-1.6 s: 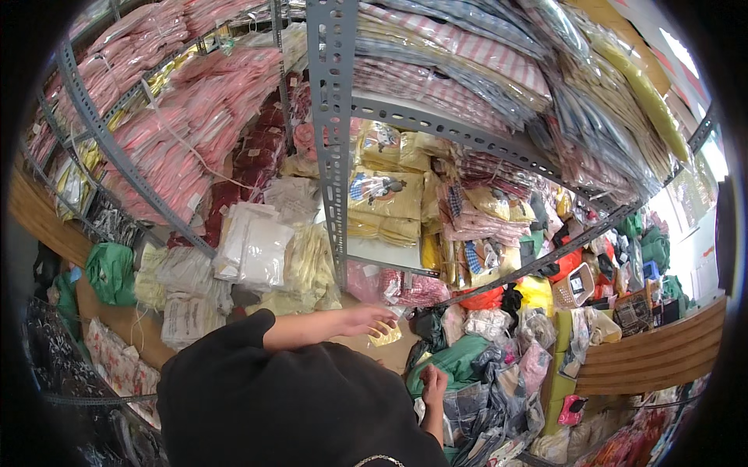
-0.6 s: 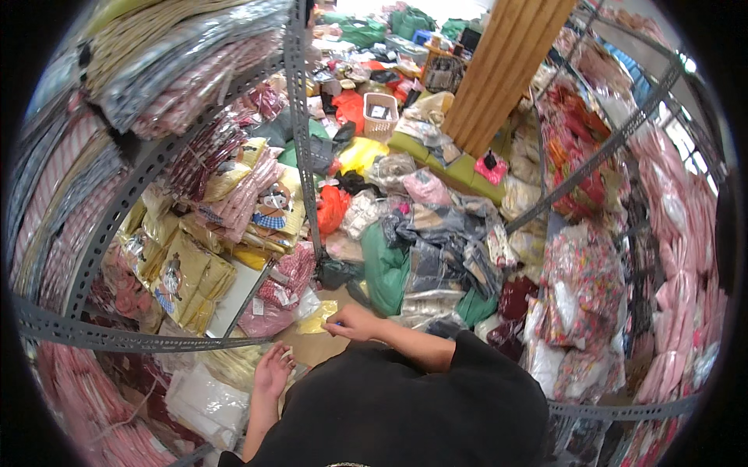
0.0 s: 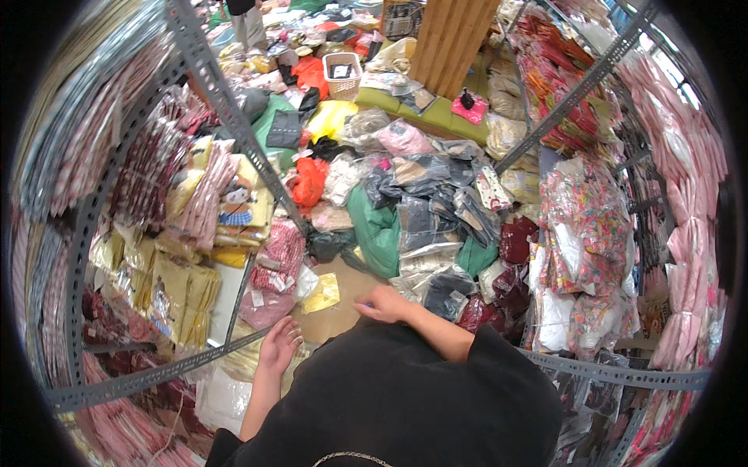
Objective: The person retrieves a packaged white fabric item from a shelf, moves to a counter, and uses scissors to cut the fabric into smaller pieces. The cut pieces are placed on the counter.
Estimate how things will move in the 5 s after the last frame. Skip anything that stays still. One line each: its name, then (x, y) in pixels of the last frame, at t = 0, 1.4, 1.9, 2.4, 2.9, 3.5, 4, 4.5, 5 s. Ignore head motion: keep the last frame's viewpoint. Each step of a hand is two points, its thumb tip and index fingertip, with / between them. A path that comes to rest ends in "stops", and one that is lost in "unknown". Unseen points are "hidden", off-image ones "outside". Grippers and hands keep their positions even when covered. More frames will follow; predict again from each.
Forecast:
blue ballpoint pen: (368, 305) hidden hidden hidden hidden hidden hidden hidden (313, 303)
left hand: (279, 325)/(290, 318) (280, 263)/(291, 261) (279, 255)/(288, 250) (318, 217)/(328, 217) (309, 234)/(319, 231) (308, 240)/(316, 234) (288, 301)/(290, 291) (277, 363)/(279, 350) (277, 353)/(280, 341)
right hand: (357, 308)/(366, 311) (350, 251)/(357, 255) (344, 222)/(353, 226) (389, 216)/(393, 223) (375, 216)/(380, 221) (359, 215)/(364, 222) (314, 243)/(325, 246) (299, 323)/(306, 317) (312, 317)/(313, 311)

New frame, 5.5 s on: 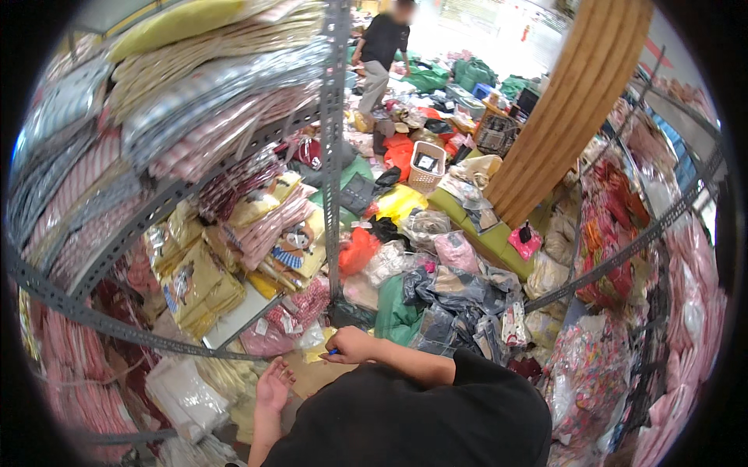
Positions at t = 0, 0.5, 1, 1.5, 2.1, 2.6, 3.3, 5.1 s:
blue ballpoint pen: (333, 351) (348, 345) (346, 342) (336, 353) (231, 427) outside outside (222, 461)
left hand: (270, 366)/(279, 360) (281, 347)/(291, 343) (289, 343)/(300, 340) (281, 354)/(291, 349) (242, 431)/(246, 421) (239, 437)/(243, 429) (240, 431)/(245, 422) outside
right hand: (325, 358)/(340, 352) (340, 350)/(353, 348) (340, 348)/(352, 346) (329, 359)/(342, 355) (233, 458)/(243, 434) outside outside outside/(225, 460)

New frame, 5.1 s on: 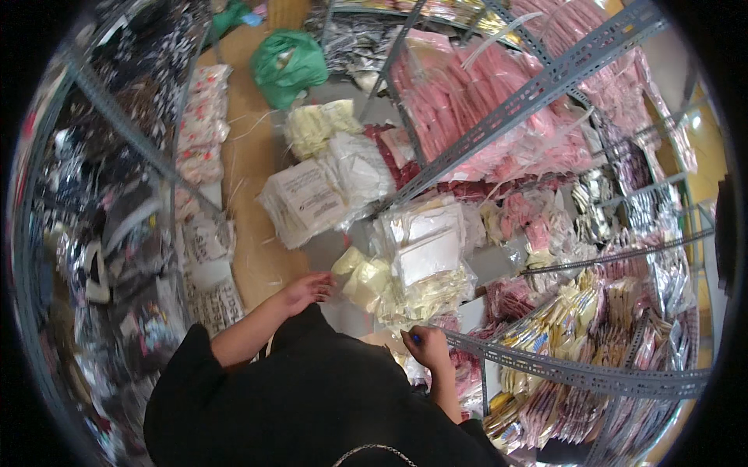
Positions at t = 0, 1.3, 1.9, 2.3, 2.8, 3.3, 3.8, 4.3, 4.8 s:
blue ballpoint pen: (416, 339) (327, 140) hidden hidden hidden hidden (506, 33) hidden hidden
left hand: (321, 276)/(331, 279) (254, 110)/(261, 114) (272, 38)/(277, 41) (299, 18)/(303, 23) (388, 30)/(390, 33) (450, 45)/(450, 50) (501, 36)/(503, 36) unknown
right hand: (404, 335)/(413, 339) (315, 138)/(325, 145) (306, 67)/(307, 75) (332, 32)/(332, 38) (385, 17)/(381, 21) (447, 38)/(442, 39) (507, 29)/(512, 33) (522, 56)/(523, 59) (524, 65)/(526, 68)

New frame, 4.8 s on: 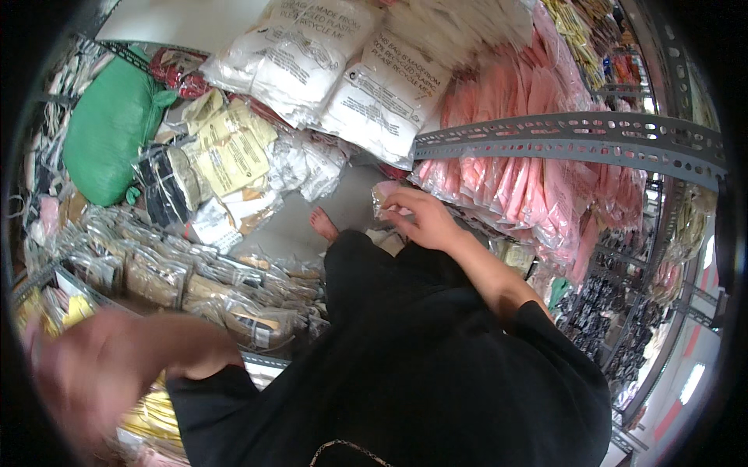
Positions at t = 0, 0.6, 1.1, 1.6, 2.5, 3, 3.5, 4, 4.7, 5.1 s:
white garment in printed plastic bag: (298, 53) (298, 53) (282, 39) (281, 48) (274, 52) (284, 58) (298, 53) (284, 65) hidden hidden
right hand: (392, 218)/(389, 207) (364, 167)/(363, 129) (282, 101)/(279, 61) (270, 96)/(267, 74) (270, 88)/(265, 83) (267, 94)/(261, 86) (367, 105)/(382, 81) (371, 166)/(382, 118) (478, 274)/(475, 259) (512, 305)/(508, 303)

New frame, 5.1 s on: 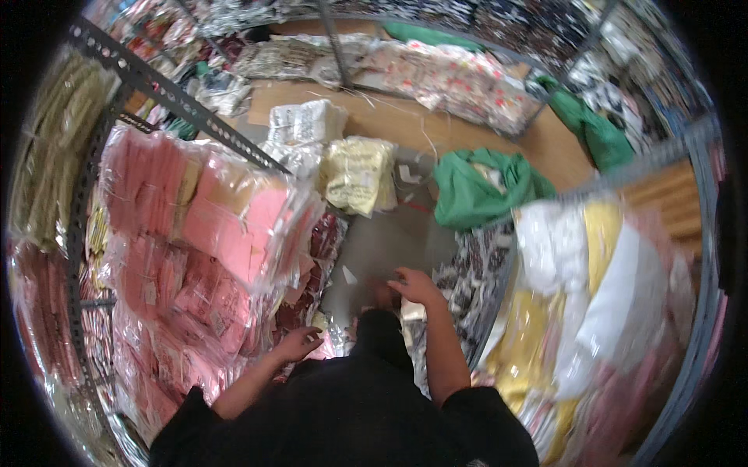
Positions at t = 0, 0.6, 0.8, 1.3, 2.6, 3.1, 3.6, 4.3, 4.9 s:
left hand: (322, 340)/(321, 328) (426, 141)/(422, 143) (442, 93)/(438, 96) (356, 71)/(356, 79) (237, 82)/(242, 85) (211, 81)/(214, 85) (223, 99)/(225, 99) (218, 104)/(219, 104) (218, 80)/(218, 83)
right hand: (390, 285)/(397, 273) (504, 141)/(504, 144) (515, 117)/(513, 122) (431, 61)/(429, 63) (238, 59)/(241, 63) (204, 69)/(206, 72) (192, 83)/(194, 87) (177, 108)/(178, 113) (175, 117)/(178, 122)

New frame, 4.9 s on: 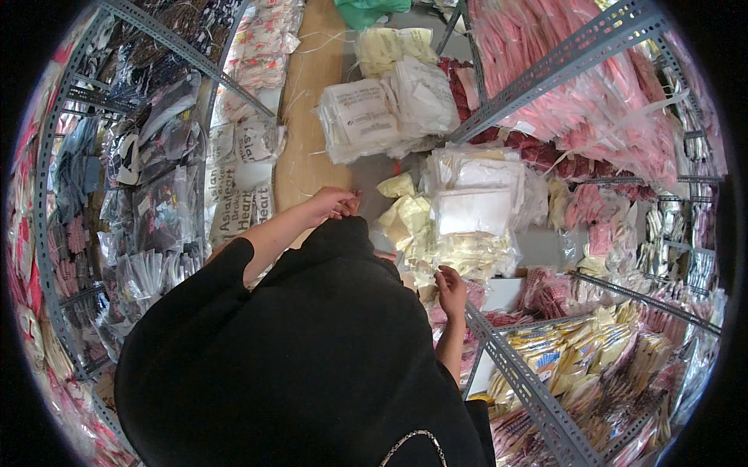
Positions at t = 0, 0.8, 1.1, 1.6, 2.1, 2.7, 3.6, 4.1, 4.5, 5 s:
tied bundle of bagged white garments: (422, 97) (422, 97) (422, 97) (422, 97) (411, 105) (394, 103) (464, 155) (469, 192) (500, 204) (506, 211)
left hand: (352, 195)/(354, 200) (342, 166)/(344, 171) (341, 138)/(346, 143) (367, 134)/(367, 137) (398, 116)/(392, 118) (365, 105)/(370, 103) (426, 139)/(457, 115) (422, 164)/(456, 144) (454, 169)/(483, 155) (516, 176)/(525, 176)
right hand: (438, 274)/(440, 270) (412, 245)/(416, 243) (410, 132)/(427, 129) (412, 131)/(423, 117) (396, 132)/(398, 125) (425, 106)/(426, 107) (476, 98)/(465, 63) (497, 242)/(499, 233) (530, 263)/(538, 257) (526, 277)/(525, 261)

